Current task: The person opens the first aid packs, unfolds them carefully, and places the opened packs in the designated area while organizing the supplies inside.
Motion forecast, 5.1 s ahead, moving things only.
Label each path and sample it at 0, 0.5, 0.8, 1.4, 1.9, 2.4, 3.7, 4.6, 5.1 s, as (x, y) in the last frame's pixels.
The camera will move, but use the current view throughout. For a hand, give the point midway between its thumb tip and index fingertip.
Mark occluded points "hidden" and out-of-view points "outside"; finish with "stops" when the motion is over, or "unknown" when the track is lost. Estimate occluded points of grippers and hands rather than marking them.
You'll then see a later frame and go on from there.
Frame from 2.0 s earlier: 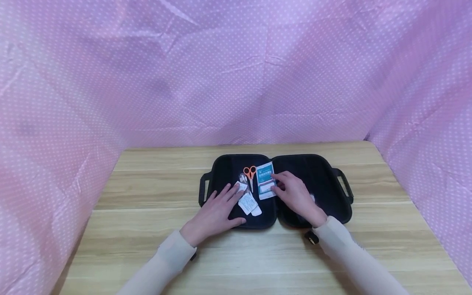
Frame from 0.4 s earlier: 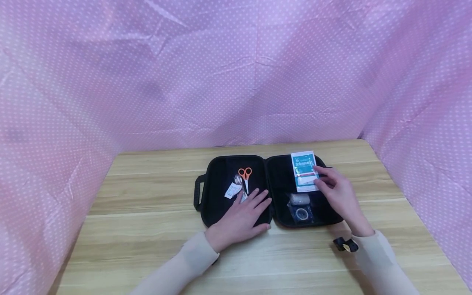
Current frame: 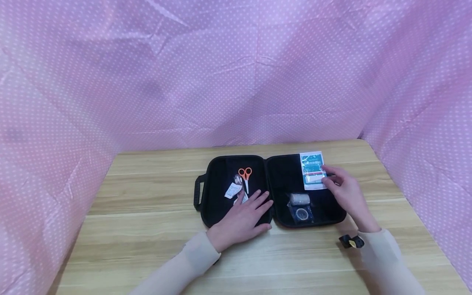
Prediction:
teal and white dressing packet: (313, 170) (319, 172) (319, 171) (310, 175) (304, 177) (301, 176) (293, 176) stops
right hand: (323, 173) (329, 173) (330, 171) (318, 175) (313, 175) (311, 174) (306, 176) (307, 181) (306, 180)

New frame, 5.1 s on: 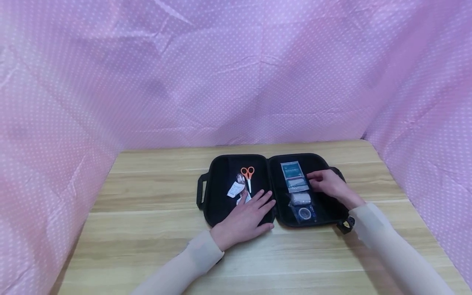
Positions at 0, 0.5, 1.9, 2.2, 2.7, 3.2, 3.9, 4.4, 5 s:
small white wipe sachet: (246, 198) (246, 198) (246, 198) (246, 198) (244, 204) (247, 203) (257, 194) (276, 188) (300, 182)
left hand: (274, 215) (266, 214) (223, 208) unknown
right hand: (309, 180) (312, 178) (259, 191) (248, 195) (244, 199) (244, 198) (258, 194) (279, 187) (306, 180)

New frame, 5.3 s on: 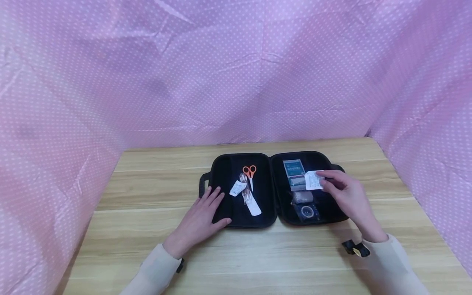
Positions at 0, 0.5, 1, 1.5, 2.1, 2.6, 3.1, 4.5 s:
small white wipe sachet: (314, 180) (324, 179) (327, 181) (322, 182) (313, 183) stops
right hand: (320, 178) (331, 177) (332, 178) (327, 180) (318, 181) (317, 178) stops

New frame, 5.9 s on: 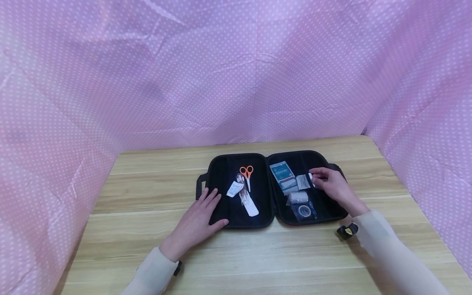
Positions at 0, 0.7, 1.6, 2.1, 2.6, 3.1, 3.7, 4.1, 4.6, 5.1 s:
small white wipe sachet: (235, 188) (235, 188) (236, 188) (238, 190) (242, 195) (242, 197) (242, 198) (247, 194) (262, 189) (281, 182)
right hand: (311, 176) (311, 177) (278, 176) (249, 181) (241, 186) (240, 196) (241, 194) (247, 188) (265, 186) (285, 180)

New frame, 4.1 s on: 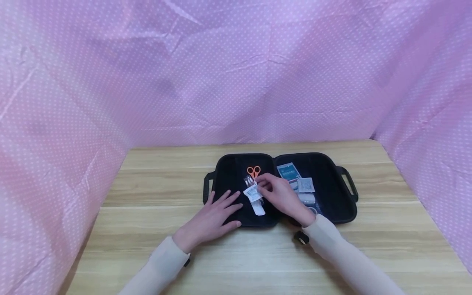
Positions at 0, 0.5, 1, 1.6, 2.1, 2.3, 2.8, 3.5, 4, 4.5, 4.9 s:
small white wipe sachet: (254, 193) (270, 189) (290, 183) (309, 173) (321, 169) (324, 167) (325, 167) (321, 165) (318, 162) (310, 168) (307, 171)
right hand: (255, 187) (273, 185) (293, 180) (314, 172) (326, 168) (329, 166) (331, 166) (326, 163) (323, 161) (315, 166) (316, 167)

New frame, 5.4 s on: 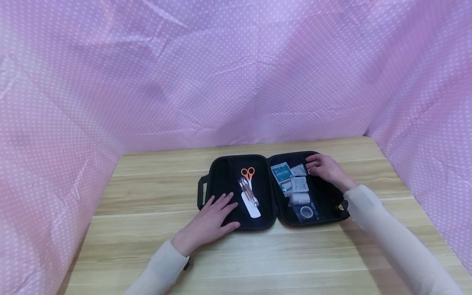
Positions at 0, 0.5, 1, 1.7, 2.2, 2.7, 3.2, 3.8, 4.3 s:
right hand: (308, 166) (316, 159) (317, 163) (297, 180) (276, 198) (270, 205) stops

